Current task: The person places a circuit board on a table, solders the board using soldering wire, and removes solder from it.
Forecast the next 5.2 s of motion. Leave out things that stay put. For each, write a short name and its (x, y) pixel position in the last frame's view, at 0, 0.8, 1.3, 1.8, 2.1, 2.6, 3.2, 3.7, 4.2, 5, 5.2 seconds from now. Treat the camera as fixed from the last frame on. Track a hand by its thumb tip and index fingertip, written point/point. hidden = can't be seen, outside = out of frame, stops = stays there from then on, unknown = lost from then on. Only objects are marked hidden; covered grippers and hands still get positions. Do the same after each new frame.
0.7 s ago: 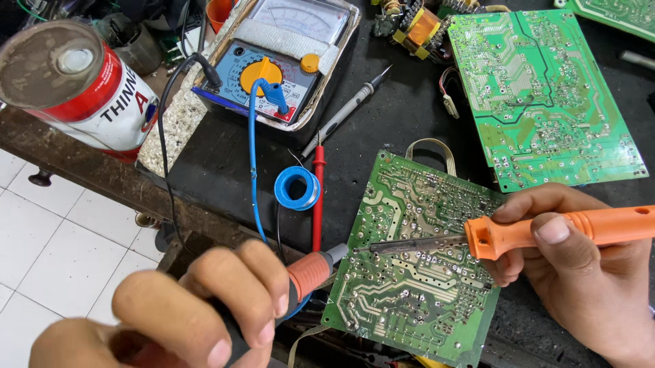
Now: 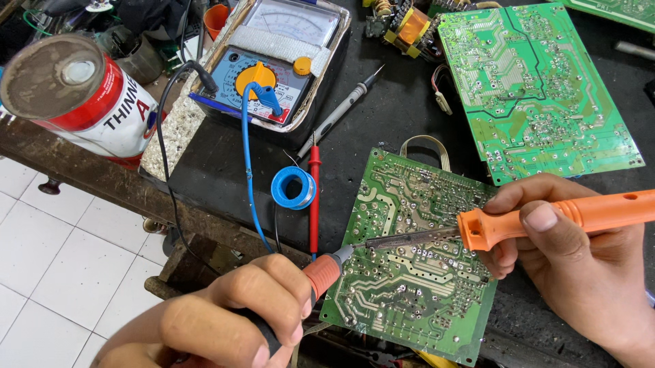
orange soldering iron: (509, 226) (594, 174) (513, 219) (537, 229) (536, 230) (530, 232) (528, 235) (528, 230) (521, 228) (517, 230) (515, 229)
red and black desoldering pump: (256, 322) (407, 188) (106, 198) (146, 211) (163, 248) (278, 280) (266, 218) (254, 262) (259, 242) (278, 234) (278, 236)
blue spool of solder wire: (293, 187) (293, 187) (293, 187) (293, 187) (293, 187) (293, 187) (292, 182) (322, 251) (346, 262) stops
left hand: (274, 342)/(250, 365) (410, 296)/(446, 263) outside/(91, 243) (81, 207)/(104, 245) (209, 229)/(163, 279) (323, 324)/(318, 245) (265, 221)/(285, 191) (316, 260)/(313, 258) (325, 256)/(333, 263) (338, 246)/(333, 262) (336, 248)/(334, 262)
right hand: (533, 209)/(490, 210) (639, 140)/(576, 164) (543, 199)/(498, 202) (571, 204)/(529, 216) (565, 202)/(528, 219) (550, 208)/(520, 225) (549, 216)/(520, 228) (546, 209)/(519, 221) (539, 202)/(509, 212) (538, 203)/(505, 213) (534, 201)/(503, 213)

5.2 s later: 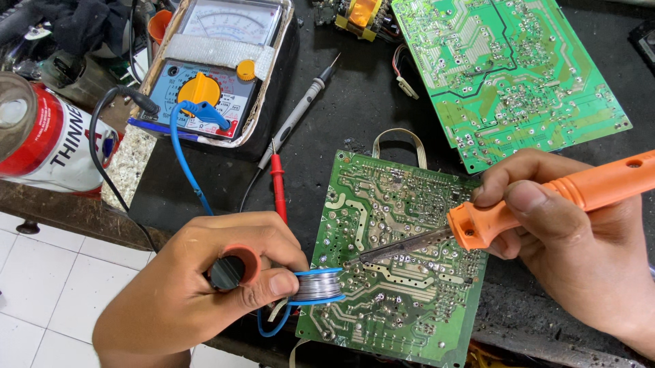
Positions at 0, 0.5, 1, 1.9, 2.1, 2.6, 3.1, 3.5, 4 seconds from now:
red and black desoldering pump: (231, 270) (231, 270) (231, 271) (228, 274) (190, 276) (178, 212) (86, 270) outside outside
blue spool of solder wire: (315, 286) (312, 285) (313, 285) (313, 287) (290, 272) (288, 192) stops
left hand: (296, 275)/(301, 285) (294, 272)/(296, 284) (294, 275)/(297, 285) (293, 281)/(297, 286) (273, 275)/(270, 280) (235, 216)/(208, 176) outside outside outside
right hand: (515, 185)/(486, 199) (514, 185)/(483, 202) (516, 187)/(483, 203) (514, 188)/(483, 204) (512, 185)/(483, 203) (513, 180)/(483, 200) (512, 176)/(478, 192) (515, 175)/(484, 196) (516, 166)/(482, 198)

